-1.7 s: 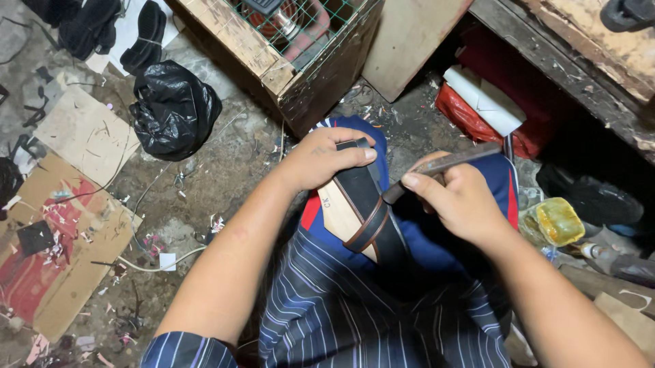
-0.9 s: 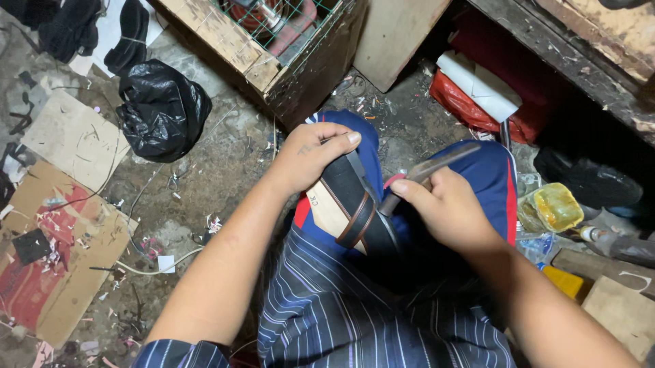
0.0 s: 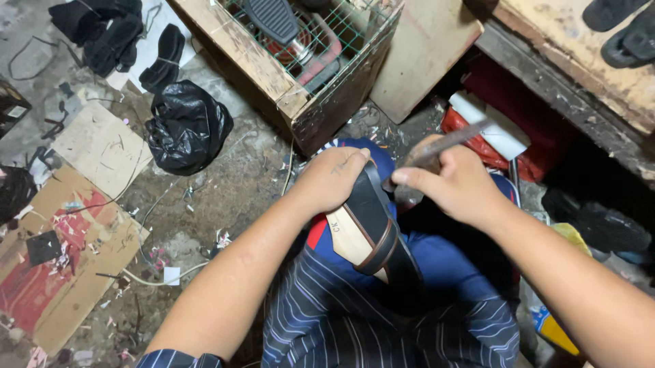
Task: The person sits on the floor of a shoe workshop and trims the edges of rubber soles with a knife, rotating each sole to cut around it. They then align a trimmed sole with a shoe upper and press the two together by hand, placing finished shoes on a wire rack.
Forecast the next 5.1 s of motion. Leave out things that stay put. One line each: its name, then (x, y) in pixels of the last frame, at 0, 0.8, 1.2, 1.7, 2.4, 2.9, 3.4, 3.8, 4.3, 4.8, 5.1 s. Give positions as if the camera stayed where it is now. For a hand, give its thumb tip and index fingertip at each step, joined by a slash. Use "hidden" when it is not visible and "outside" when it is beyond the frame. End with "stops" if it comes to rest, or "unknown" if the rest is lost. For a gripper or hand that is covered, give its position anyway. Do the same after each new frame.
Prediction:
black shoe with brown-trimmed strap on a wooden last: (374, 230) (382, 226) (380, 224) (382, 224) (408, 249) (442, 250) (446, 253) (446, 258) (417, 216) (413, 218) (408, 207)
rusty long-handled metal shoemaking tool: (438, 147) (456, 221) (435, 219) (441, 197) (529, 299) (587, 342) (584, 325) (572, 353) (519, 342) (492, 326) (469, 319)
left hand: (370, 151)/(371, 170) (402, 161)/(394, 168) (392, 154)/(387, 170) (386, 155)/(386, 166) (419, 271)/(423, 205) (437, 283)/(471, 214) (436, 279)/(480, 223) (442, 267)/(455, 195) (407, 213)/(424, 206) (401, 210)/(417, 204) (399, 204)/(413, 199)
right hand: (401, 178)/(414, 174) (411, 220)/(430, 213) (402, 208)/(422, 198) (404, 198)/(425, 188) (454, 262)/(489, 266) (489, 279)/(536, 290) (487, 286)/(527, 291) (495, 303)/(541, 309) (464, 310)/(492, 320) (448, 293)/(473, 302) (435, 281)/(463, 293)

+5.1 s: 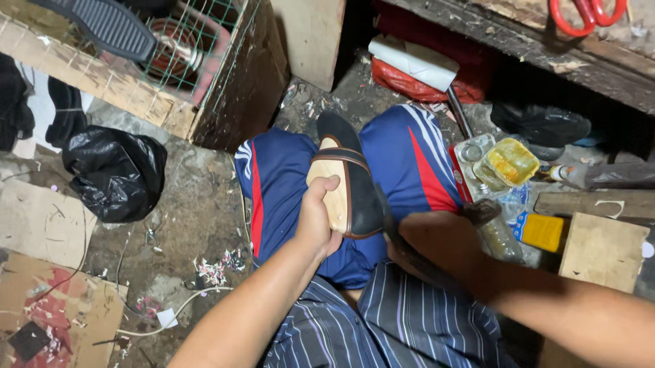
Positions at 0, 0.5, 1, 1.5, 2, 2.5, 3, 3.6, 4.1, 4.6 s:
black shoe with brown-trimmed strap on a wooden last: (346, 177) (347, 181) (337, 182) (299, 178) (290, 171) (286, 174) (278, 189) (302, 226) (299, 217) (301, 224)
rusty long-handled metal shoemaking tool: (430, 266) (440, 248) (458, 265) (403, 232) (392, 187) (352, 151) (371, 214) (372, 194) (362, 187) (365, 140)
left hand: (334, 178)/(350, 166) (335, 183)/(352, 170) (315, 189)/(343, 169) (291, 208)/(313, 185) (281, 202)/(303, 177) (274, 200)/(299, 176) (231, 225)/(269, 178) (262, 151)/(259, 157) (261, 147)/(257, 151) (234, 131)/(276, 131)
right hand: (389, 242)/(419, 243) (401, 242)/(420, 242) (397, 253)/(425, 258) (358, 237)/(378, 234) (343, 211)/(367, 211) (323, 177)/(341, 173) (333, 244)/(335, 202) (334, 222)/(341, 215) (318, 211)/(334, 198) (326, 177)/(338, 168)

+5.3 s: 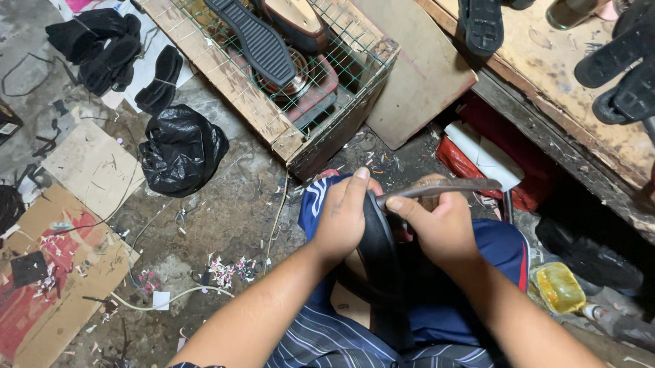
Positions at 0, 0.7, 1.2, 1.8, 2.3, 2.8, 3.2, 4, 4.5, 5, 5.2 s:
black shoe with brown-trimmed strap on a wooden last: (375, 268) (355, 276) (349, 278) (353, 282) (355, 281) (360, 283) (381, 312) (436, 333) (431, 289) (421, 273) (419, 271)
rusty long-handled metal shoemaking tool: (440, 187) (458, 245) (420, 316) (393, 272) (393, 266) (422, 283) (435, 215) outside (511, 298) outside outside
left hand: (361, 172)/(380, 197) (347, 195)/(343, 203) (332, 193)/(330, 201) (347, 194)/(345, 200) (351, 195)/(348, 206) (332, 187)/(355, 204) (363, 214)/(392, 234) (439, 281)/(435, 241) (419, 252)/(417, 213) (459, 327)/(475, 282) (454, 321)/(472, 282)
right hand: (393, 203)/(403, 207) (460, 271)/(453, 236) (394, 314)/(395, 286) (367, 263)/(371, 238) (366, 263)/(371, 237) (392, 297)/(416, 248) (386, 240)/(427, 176) (445, 327)/(468, 291) (436, 316)/(471, 277) (521, 351)/(534, 352) (517, 359)/(534, 363)

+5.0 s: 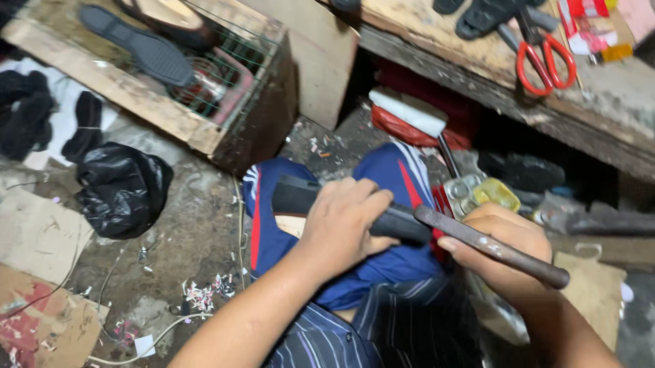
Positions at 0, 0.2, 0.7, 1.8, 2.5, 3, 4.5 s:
black shoe with brown-trimmed strap on a wooden last: (348, 212) (350, 213) (351, 214) (338, 202) (318, 237) (325, 187) (346, 211)
rusty long-handled metal shoemaking tool: (491, 247) (494, 259) (486, 218) (484, 198) (464, 275) (448, 207) (470, 249)
left hand: (394, 248)/(392, 202) (393, 247)/(394, 206) (394, 246)/(389, 207) (409, 229)/(401, 187) (369, 298)/(374, 237) (350, 217)/(342, 157) (423, 241)/(414, 209)
right hand: (443, 246)/(453, 243) (451, 259)/(465, 257) (441, 214)/(449, 217) (428, 210)/(437, 207) (396, 287)/(420, 280) (372, 218)/(387, 216) (441, 241)/(438, 211)

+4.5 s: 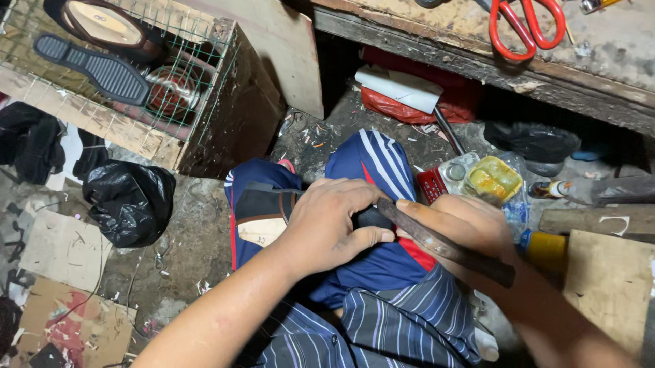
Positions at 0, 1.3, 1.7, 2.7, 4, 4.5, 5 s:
black shoe with brown-trimmed strap on a wooden last: (307, 217) (303, 218) (304, 219) (257, 233) (320, 234) stops
rusty long-handled metal shoemaking tool: (445, 246) (452, 255) (449, 259) (413, 253) (442, 279) (379, 242) (402, 255)
left hand: (391, 242)/(381, 207) (388, 241)/(371, 179) (390, 245)/(375, 181) (277, 187)/(299, 200) (265, 182)/(259, 180) (270, 181)/(266, 187) (274, 178)/(268, 185)
right hand: (416, 238)/(406, 207) (430, 241)/(415, 218) (418, 250)/(420, 223) (359, 269)/(371, 256) (410, 277)/(397, 247) (357, 244)/(344, 218) (379, 257)/(362, 230)

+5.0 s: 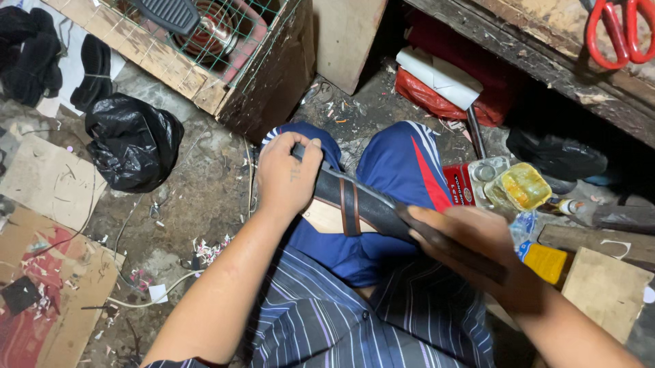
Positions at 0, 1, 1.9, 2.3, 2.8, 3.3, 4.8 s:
black shoe with brown-trimmed strap on a wooden last: (350, 206) (349, 204) (341, 213) (364, 226) (367, 161) (365, 156) (305, 181)
rusty long-handled metal shoemaking tool: (450, 245) (409, 214) (369, 205) (415, 162) (567, 152) (653, 266) (565, 203)
left hand: (316, 144)/(306, 150) (318, 146)/(308, 151) (294, 136)/(309, 152) (329, 176)/(306, 172) (324, 156)/(309, 143) (314, 153)/(302, 141) (336, 227)/(305, 146)
right hand: (420, 243)/(414, 214) (386, 219)/(376, 190) (352, 210)/(333, 176) (395, 163)/(411, 144) (522, 230)/(535, 187) (609, 233)/(573, 217) (505, 203)/(495, 197)

